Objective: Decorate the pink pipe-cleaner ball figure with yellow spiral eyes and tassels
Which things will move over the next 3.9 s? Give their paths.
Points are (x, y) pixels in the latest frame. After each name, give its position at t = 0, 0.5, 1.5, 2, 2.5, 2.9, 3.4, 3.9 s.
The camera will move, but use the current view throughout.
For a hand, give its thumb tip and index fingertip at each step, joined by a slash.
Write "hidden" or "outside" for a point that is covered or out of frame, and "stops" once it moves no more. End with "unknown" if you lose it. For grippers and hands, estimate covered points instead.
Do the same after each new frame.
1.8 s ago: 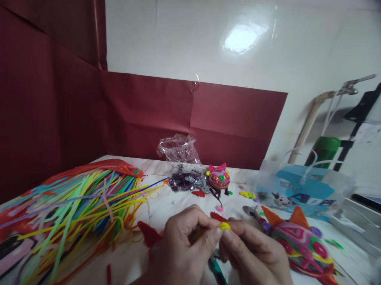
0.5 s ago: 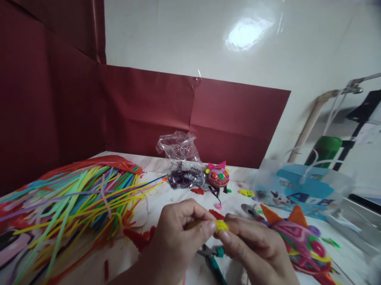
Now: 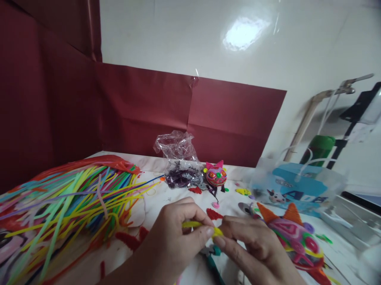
yellow pipe cleaner spiral: (216, 231) (212, 224) (209, 227) (218, 221) (208, 241) (212, 231) (219, 226) (209, 237)
left hand: (208, 229)/(214, 237) (203, 219)/(208, 228) (200, 224)/(204, 235) (214, 221)/(213, 231) (201, 236)/(202, 246) (208, 229)/(209, 233) (215, 224)/(214, 233) (200, 231)/(205, 248)
right hand: (222, 237)/(220, 265) (211, 230)/(212, 254) (209, 229)/(216, 255) (215, 227)/(213, 239) (204, 241)/(206, 259) (209, 235)/(220, 261) (216, 231)/(216, 250) (204, 240)/(206, 254)

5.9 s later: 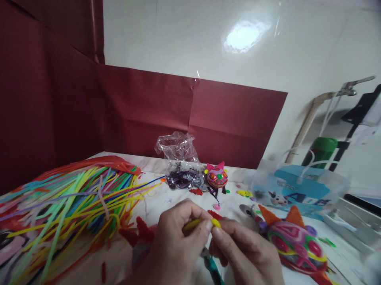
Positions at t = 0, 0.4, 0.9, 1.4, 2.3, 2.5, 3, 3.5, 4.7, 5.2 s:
yellow pipe cleaner spiral: (215, 223) (214, 233) (221, 227) (212, 237) (224, 227) (217, 226) (219, 224) (212, 246) (213, 232) (221, 232)
left hand: (209, 224)/(212, 229) (206, 230)/(210, 237) (217, 226)/(216, 234) (204, 232)/(208, 243) (222, 223)/(220, 234) (215, 223)/(214, 233) (213, 226)/(212, 232) (204, 241)/(211, 256) (205, 230)/(211, 241) (220, 233)/(213, 238)
right hand: (211, 227)/(210, 250) (208, 234)/(221, 264) (214, 231)/(217, 257) (204, 239)/(214, 258) (217, 230)/(216, 258) (211, 232)/(210, 258) (221, 229)/(220, 249) (208, 246)/(214, 270) (210, 232)/(221, 257) (220, 234)/(226, 257)

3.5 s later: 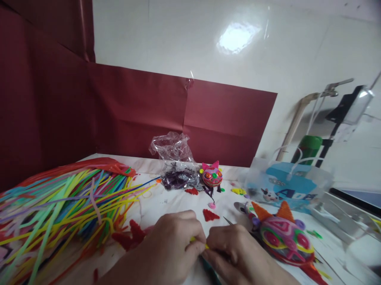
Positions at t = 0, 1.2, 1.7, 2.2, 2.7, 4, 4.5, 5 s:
yellow pipe cleaner spiral: (206, 246) (207, 231) (214, 232) (207, 226) (209, 233) (211, 229) (207, 223) (205, 242)
left hand: (198, 241)/(205, 256) (199, 230)/(205, 241) (213, 233)/(207, 238) (203, 227)/(205, 236) (206, 231)/(208, 237) (206, 228)/(205, 233) (205, 225)/(204, 234) (199, 238)/(204, 250)
right hand: (202, 246)/(208, 270) (204, 232)/(215, 256) (213, 234)/(219, 256) (200, 234)/(204, 256) (205, 233)/(222, 260) (209, 231)/(226, 259) (202, 231)/(203, 253) (200, 240)/(212, 267)

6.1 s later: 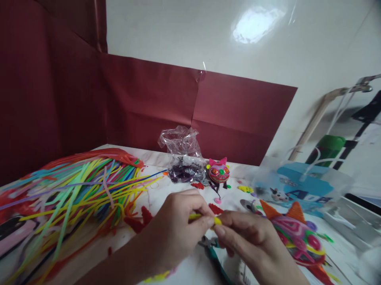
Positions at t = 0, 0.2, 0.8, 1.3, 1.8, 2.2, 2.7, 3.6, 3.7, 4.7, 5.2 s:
yellow pipe cleaner spiral: (217, 221) (215, 231) (225, 219) (223, 226) (228, 222) (220, 225) (231, 222) (227, 221) (226, 223) (222, 221) (216, 215)
left hand: (212, 220)/(214, 231) (209, 225)/(211, 243) (218, 215)/(217, 226) (218, 223)/(223, 232) (225, 213)/(216, 224) (217, 221)/(216, 225) (229, 215)/(224, 226) (225, 216)/(220, 222) (226, 218)/(218, 221) (225, 218)/(219, 222) (213, 212)/(215, 220)
right hand: (211, 226)/(216, 249) (212, 230)/(217, 254) (224, 222)/(236, 250) (220, 228)/(236, 259) (222, 228)/(220, 248) (219, 224)/(230, 250) (223, 227)/(219, 236) (220, 225)/(221, 244) (223, 226)/(222, 244) (222, 226)/(229, 250) (212, 219)/(215, 237)

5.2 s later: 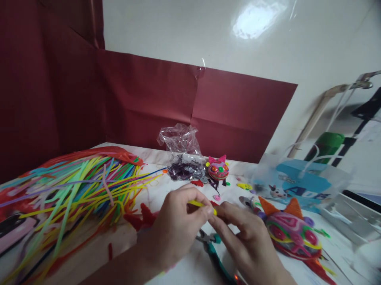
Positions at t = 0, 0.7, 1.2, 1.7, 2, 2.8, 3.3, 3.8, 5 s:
yellow pipe cleaner spiral: (214, 211) (223, 213) (213, 216) (220, 213) (223, 212) (223, 212) (216, 209) (220, 216) (222, 208)
left hand: (212, 208)/(213, 216) (222, 207)/(220, 218) (212, 209)/(217, 218) (219, 208)/(218, 214) (219, 207)/(219, 214) (220, 207)/(217, 216) (217, 206)/(216, 213) (219, 211)/(218, 220) (220, 205)/(226, 214)
right hand: (211, 215)/(213, 232) (221, 219)/(225, 245) (209, 219)/(214, 241) (217, 217)/(220, 244) (218, 218)/(218, 241) (222, 215)/(231, 242) (215, 213)/(221, 233) (218, 216)/(233, 244) (220, 213)/(217, 234)

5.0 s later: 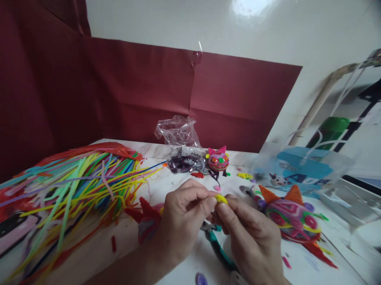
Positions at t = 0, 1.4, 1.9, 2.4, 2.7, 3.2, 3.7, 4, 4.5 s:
yellow pipe cleaner spiral: (221, 199) (216, 201) (216, 199) (232, 218) (215, 201) (216, 203) (209, 204) (210, 220) (210, 206)
left hand: (219, 197)/(225, 205) (215, 197)/(214, 200) (214, 190)/(217, 196) (231, 213)/(234, 206) (211, 198)/(217, 203) (211, 203)/(219, 208) (203, 202)/(207, 211) (210, 211)/(213, 227) (207, 204)/(208, 213)
right hand: (218, 204)/(216, 225) (214, 205)/(215, 223) (215, 204)/(213, 220) (227, 219)/(219, 235) (219, 201)/(216, 215) (218, 208)/(224, 227) (207, 208)/(214, 225) stops

